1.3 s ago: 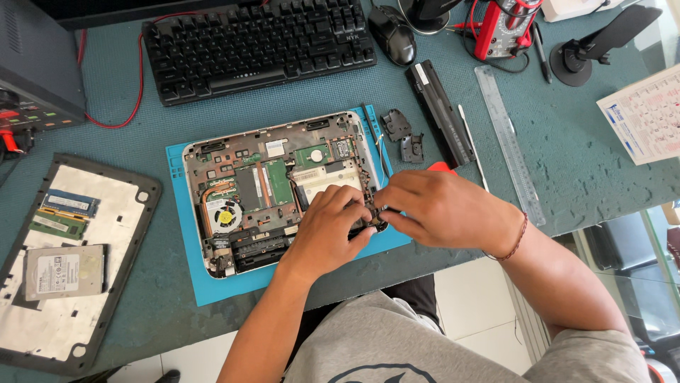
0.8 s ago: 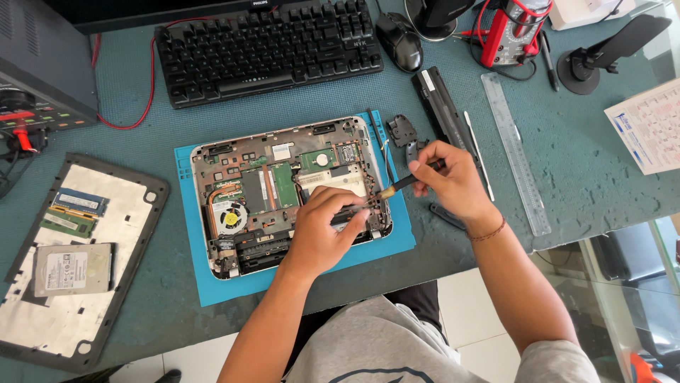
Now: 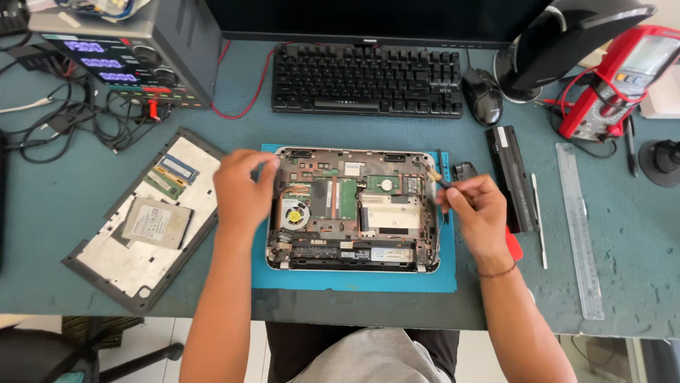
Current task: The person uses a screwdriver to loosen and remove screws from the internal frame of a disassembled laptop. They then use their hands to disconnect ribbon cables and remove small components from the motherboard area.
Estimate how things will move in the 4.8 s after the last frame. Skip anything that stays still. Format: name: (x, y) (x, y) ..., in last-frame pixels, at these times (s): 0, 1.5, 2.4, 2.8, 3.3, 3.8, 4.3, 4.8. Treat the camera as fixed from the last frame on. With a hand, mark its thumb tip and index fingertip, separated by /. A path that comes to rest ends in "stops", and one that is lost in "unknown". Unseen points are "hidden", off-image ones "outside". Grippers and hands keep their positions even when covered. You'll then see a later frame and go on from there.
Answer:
black and red precision screwdriver: (444, 184) (345, 136) (377, 156) (338, 194) (281, 254) (281, 263) (279, 267) hidden
opened laptop with exposed motherboard: (353, 211) (353, 211) (352, 227) (338, 239) stops
left hand: (276, 164)/(275, 161) (273, 149)/(274, 150) (278, 167)/(283, 162) (266, 211)/(277, 204) (272, 273)/(274, 257) (280, 274)/(291, 271) (280, 273)/(288, 270) (278, 276)/(289, 281)
right hand: (449, 190)/(459, 189) (348, 152)/(358, 155) (379, 163)/(383, 165) (345, 207)/(341, 192) (276, 266)/(271, 250) (277, 273)/(273, 268) (275, 275)/(274, 270) (267, 283)/(277, 272)

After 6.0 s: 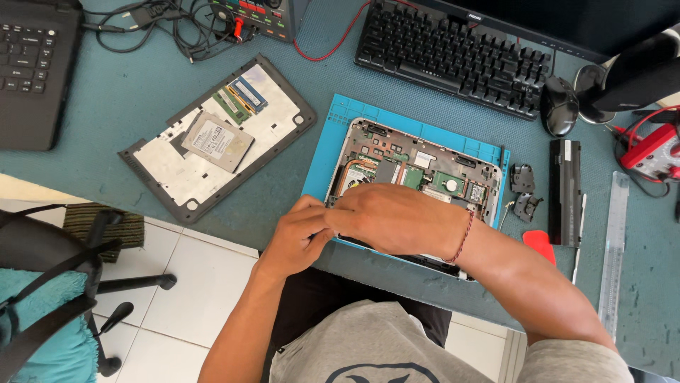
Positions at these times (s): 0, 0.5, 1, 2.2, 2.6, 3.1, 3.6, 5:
left hand: (338, 224)/(341, 235) (341, 225)/(351, 226) (340, 224)/(341, 229) (332, 229)/(339, 222) (335, 229)/(338, 224) (335, 230)/(329, 230) stops
right hand: (340, 230)/(343, 229) (342, 227)/(341, 227) (357, 227)/(341, 236) (344, 218)/(350, 220) (357, 219)/(340, 222) (355, 213)/(364, 220) (343, 215)/(334, 216) (357, 219)/(344, 218)

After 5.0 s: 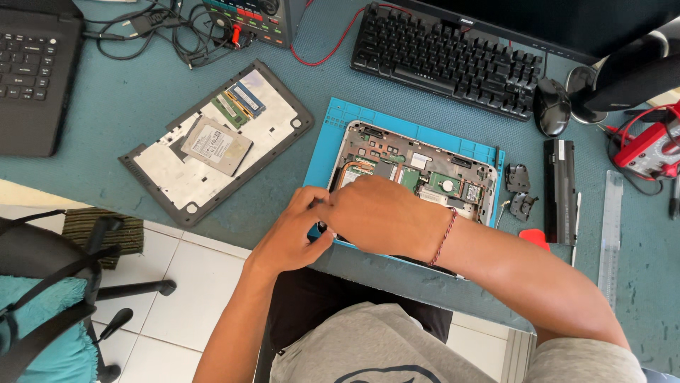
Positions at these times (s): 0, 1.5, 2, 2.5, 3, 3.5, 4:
right hand: (355, 219)/(342, 218) (352, 228)/(329, 230) (342, 237)/(325, 240) (348, 226)/(318, 225) (323, 226)/(327, 207) (350, 231)/(324, 232) (335, 225)/(328, 222)

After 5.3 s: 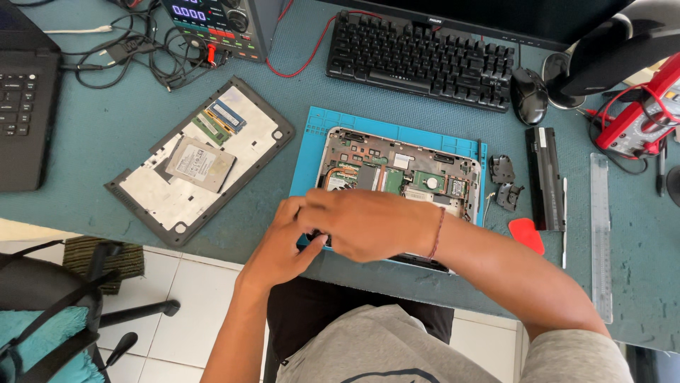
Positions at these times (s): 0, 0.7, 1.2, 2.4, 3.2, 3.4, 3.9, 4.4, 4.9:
black and red precision screwdriver: hidden (324, 226) hidden hidden (302, 211) (302, 212) (302, 213) (329, 209) (352, 206)
left hand: (323, 236)/(323, 236) (322, 238)/(326, 231) (321, 236)/(324, 231) (320, 235)/(328, 230) (322, 236)/(326, 233) (320, 237)/(322, 233) (321, 237)/(329, 233) (322, 235)/(323, 231) (323, 237)/(325, 222)
right hand: (336, 227)/(303, 227) (339, 224)/(311, 222) (336, 228)/(307, 229) (315, 241)/(313, 221) (317, 237)/(297, 231) (319, 231)/(315, 221) (321, 239)/(298, 230) (323, 228)/(314, 224) (368, 192)/(363, 185)

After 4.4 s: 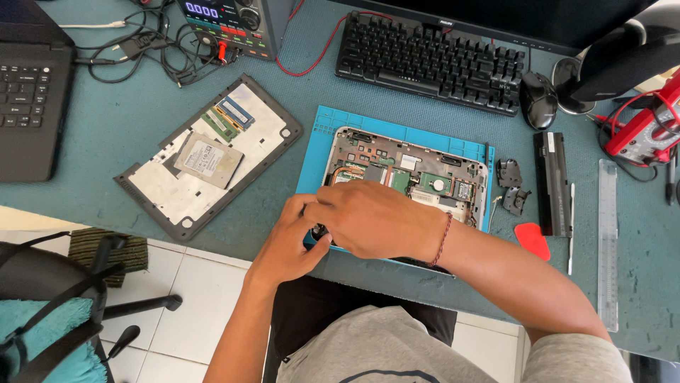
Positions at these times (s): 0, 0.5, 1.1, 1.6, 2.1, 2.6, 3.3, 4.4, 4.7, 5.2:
black and red precision screwdriver: (337, 207) (362, 204) (400, 183) (494, 143) (491, 139) (470, 142) (463, 144) stops
short black ribbon cable: hidden hidden hidden (330, 214) (330, 214) (330, 214) (330, 214) (328, 226) (384, 184) (530, 230)
left hand: (328, 234)/(329, 230) (329, 235)/(332, 220) (355, 191)/(354, 190) (316, 106)/(318, 122) (321, 110)/(323, 110) (324, 110)/(324, 111) (322, 114)/(324, 112) (321, 108)/(325, 112) (315, 99)/(324, 104) (328, 111)/(325, 112)
right hand: (331, 225)/(321, 222) (376, 192)/(372, 184) (414, 170)/(413, 175) (508, 135)/(510, 145) (497, 141)/(504, 140) (473, 148)/(479, 143) (467, 146)/(471, 140) (321, 228)/(321, 220) (377, 190)/(379, 175) (527, 227)/(529, 226)

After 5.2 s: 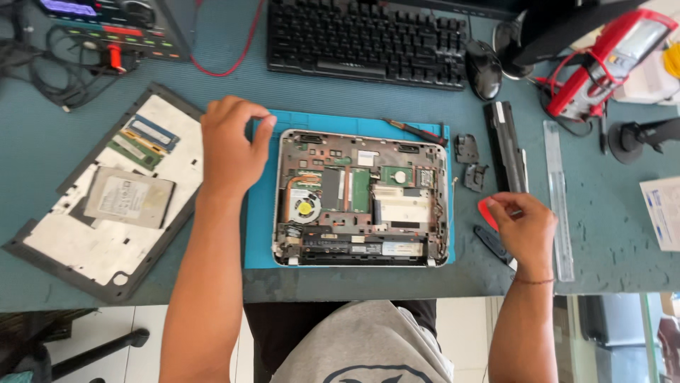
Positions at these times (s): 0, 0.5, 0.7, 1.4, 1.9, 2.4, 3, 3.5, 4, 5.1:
short black ribbon cable: (493, 203) hidden hidden hidden hidden (523, 204) hidden hidden hidden hidden
thin white antenna wire: (453, 198) (453, 198) (453, 198) (453, 198) (453, 198) (453, 208) (453, 220) (453, 214) (449, 210) (437, 204)
left hand: (270, 117)/(266, 119) (278, 118)/(272, 120) (278, 117)/(272, 119) (376, 179)/(372, 167) (392, 202)/(398, 186) (416, 239)/(421, 222) (437, 266)/(443, 252) (438, 264)/(440, 252) (446, 255)/(443, 245) (440, 159)/(414, 133)
right hand: (491, 203)/(493, 201) (457, 210)/(461, 202) (459, 216)/(460, 206) (460, 215)/(461, 207) (401, 205)/(403, 194) (459, 204)/(459, 203) (451, 184)/(453, 185) (458, 181)/(453, 186) (438, 180)/(447, 179) (437, 164)/(433, 168)

